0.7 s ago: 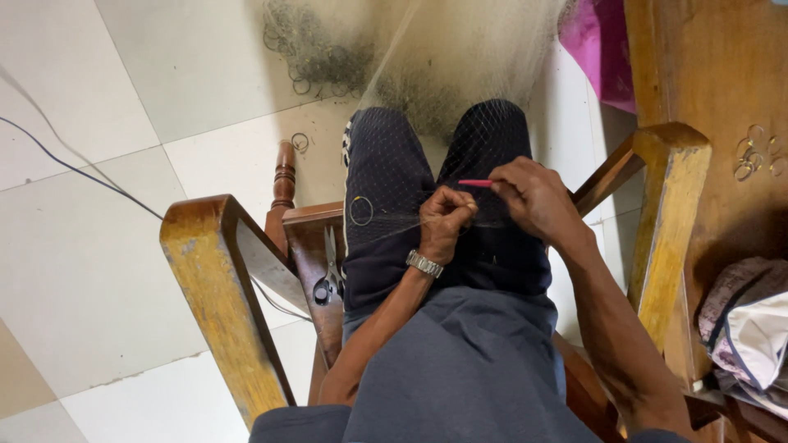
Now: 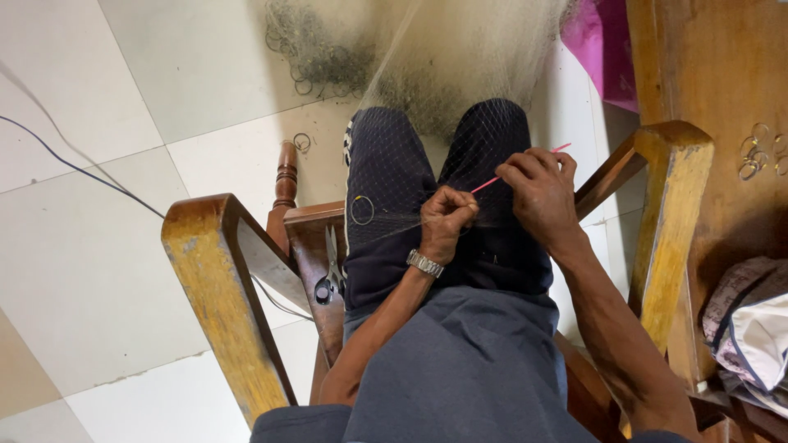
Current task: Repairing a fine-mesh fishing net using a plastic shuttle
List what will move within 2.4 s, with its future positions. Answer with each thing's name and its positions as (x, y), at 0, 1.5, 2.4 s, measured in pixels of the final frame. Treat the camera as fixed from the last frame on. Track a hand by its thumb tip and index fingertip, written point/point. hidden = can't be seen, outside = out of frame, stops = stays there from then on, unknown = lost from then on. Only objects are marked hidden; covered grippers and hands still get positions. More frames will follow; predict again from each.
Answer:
pink plastic netting shuttle: (520, 169) (344, 346) (296, 286)
right hand: (507, 172)/(499, 177) (371, 315)/(332, 333) (303, 283)/(277, 274)

